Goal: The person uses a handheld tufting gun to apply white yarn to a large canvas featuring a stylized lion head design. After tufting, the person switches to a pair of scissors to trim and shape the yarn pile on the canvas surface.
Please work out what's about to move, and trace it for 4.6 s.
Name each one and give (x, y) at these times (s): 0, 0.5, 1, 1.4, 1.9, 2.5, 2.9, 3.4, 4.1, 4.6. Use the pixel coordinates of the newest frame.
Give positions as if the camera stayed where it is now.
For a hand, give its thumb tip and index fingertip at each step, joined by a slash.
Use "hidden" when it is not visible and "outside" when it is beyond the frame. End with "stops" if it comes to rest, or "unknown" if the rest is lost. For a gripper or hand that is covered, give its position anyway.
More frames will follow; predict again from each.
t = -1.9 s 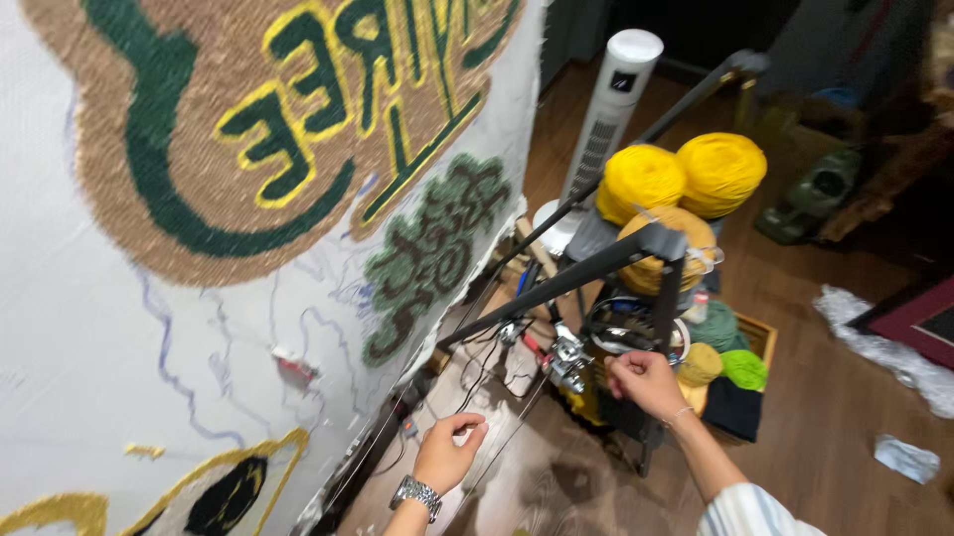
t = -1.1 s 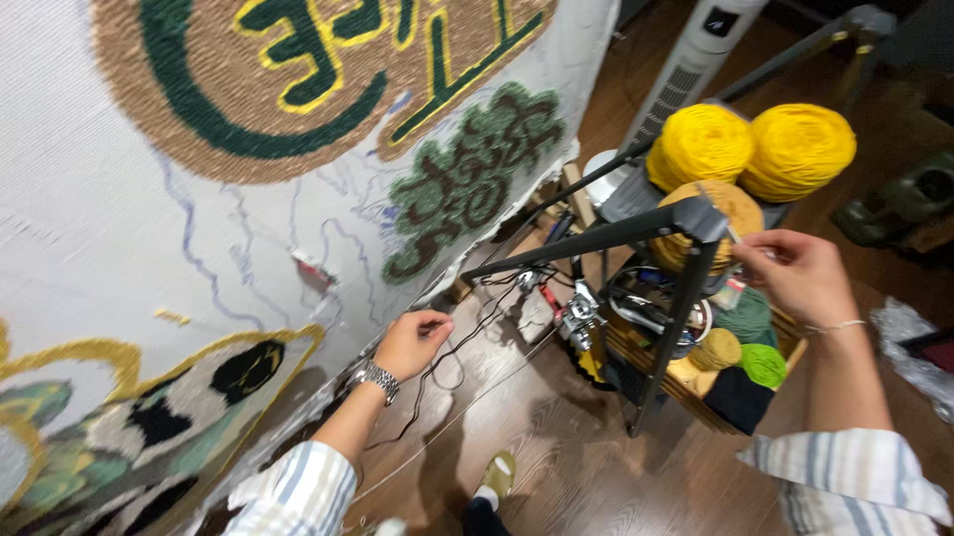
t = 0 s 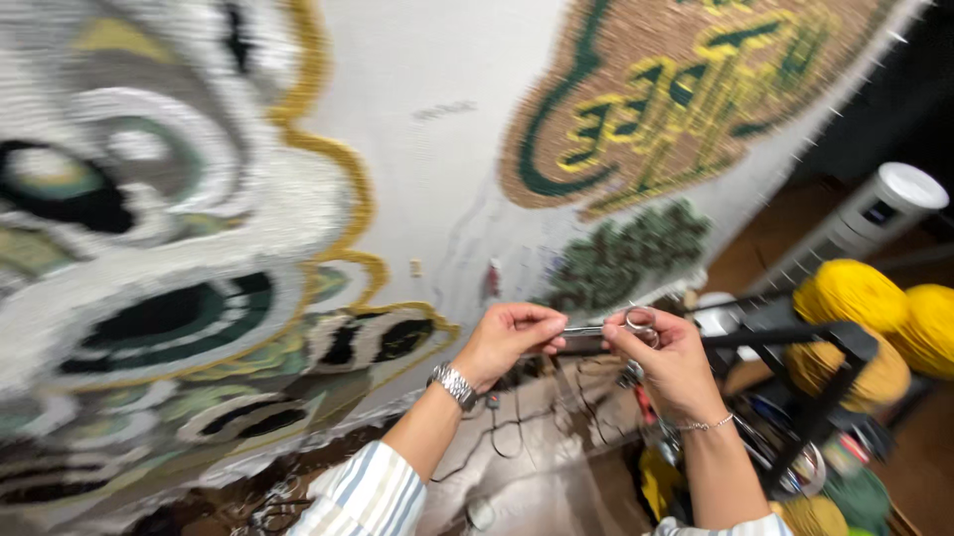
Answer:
small silver scissors: (608, 326) (434, 347) (393, 340) (379, 252) (229, 185) (64, 218) (44, 205) (28, 210) (5, 217) outside
left hand: (553, 322)/(562, 321) (368, 416)/(378, 410) (307, 436)/(313, 445) (191, 410)/(189, 399) outside outside outside outside outside outside
right hand: (610, 332)/(606, 324) (407, 365)/(396, 375) (349, 357)/(346, 365) (305, 273)/(310, 269) (83, 202)/(95, 189) outside outside outside outside outside

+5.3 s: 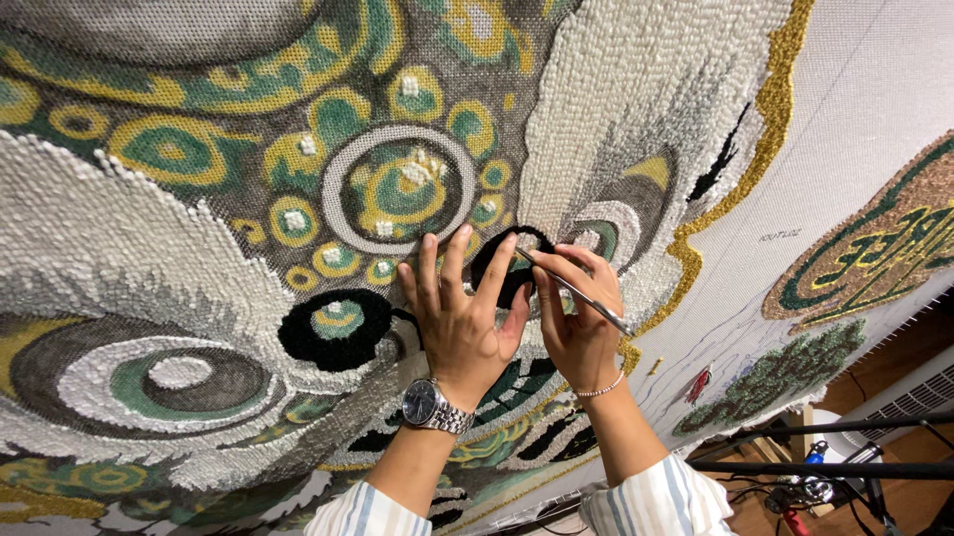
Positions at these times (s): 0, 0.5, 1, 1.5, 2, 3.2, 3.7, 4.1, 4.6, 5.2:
small silver scissors: (578, 293) (584, 297) (644, 319) (673, 310) (656, 296) (659, 276) (637, 271) (646, 274) (652, 273) (663, 272)
left hand: (525, 289)/(512, 243) (526, 286)/(515, 242) (527, 289)/(515, 245) (531, 288)/(506, 245) (546, 280)/(514, 243) (566, 262)/(564, 214) stops
right hand: (540, 270)/(540, 254) (543, 274)/(546, 260) (595, 289)/(596, 275) (626, 285)/(629, 269) (608, 272)/(610, 256) (611, 255)/(610, 242) (598, 252)/(599, 237) (601, 253)/(604, 241) (604, 253)/(605, 242) (613, 252)/(612, 239)

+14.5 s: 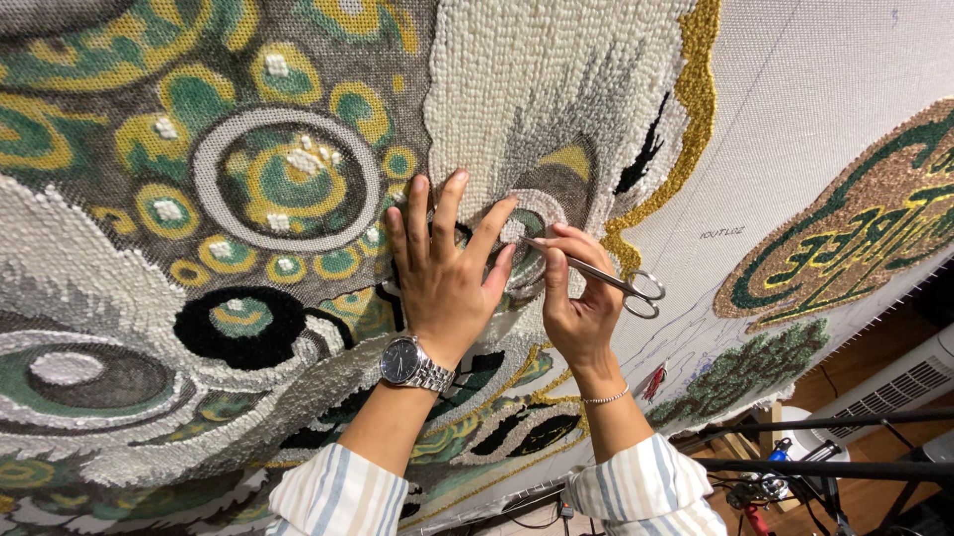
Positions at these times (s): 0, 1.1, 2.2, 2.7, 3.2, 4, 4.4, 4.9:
small silver scissors: (599, 274) (573, 274) (576, 275) (575, 272) (564, 272) (582, 276) (580, 276) (581, 266)
left hand: (511, 248)/(509, 202) (500, 247)/(512, 204) (499, 242)/(509, 202) (497, 239)/(505, 201) (499, 246)/(507, 203) (496, 247)/(507, 201) (496, 247)/(505, 204) (491, 240)/(496, 198)
right hand: (550, 250)/(547, 237) (528, 250)/(528, 236) (531, 252)/(530, 241) (527, 252)/(526, 239) (524, 246)/(526, 233) (534, 252)/(534, 240) (533, 249)/(533, 239) (529, 244)/(528, 235)

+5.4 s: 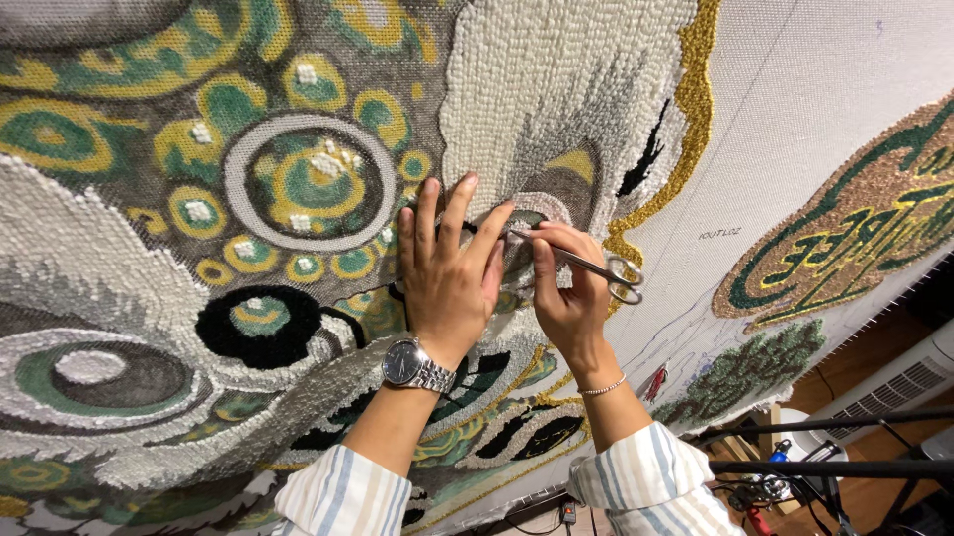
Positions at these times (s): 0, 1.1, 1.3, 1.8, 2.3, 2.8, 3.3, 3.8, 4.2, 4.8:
small silver scissors: (581, 261) (582, 260) (583, 263) (658, 282) (624, 293) (666, 294) (613, 281) (608, 278) (594, 269) (607, 269)
left hand: (501, 245)/(507, 204) (501, 245)/(510, 203) (500, 246)/(509, 203) (513, 233)/(508, 212) (530, 245)/(509, 209) (534, 271)/(517, 218) (519, 264)/(503, 208) stops
right hand: (536, 246)/(536, 234) (534, 242)/(535, 231) (538, 243)/(536, 234) (618, 257)/(609, 249) (581, 270)/(577, 261) (622, 269)/(613, 258) (568, 260)/(565, 243) (559, 254)/(555, 239) stops

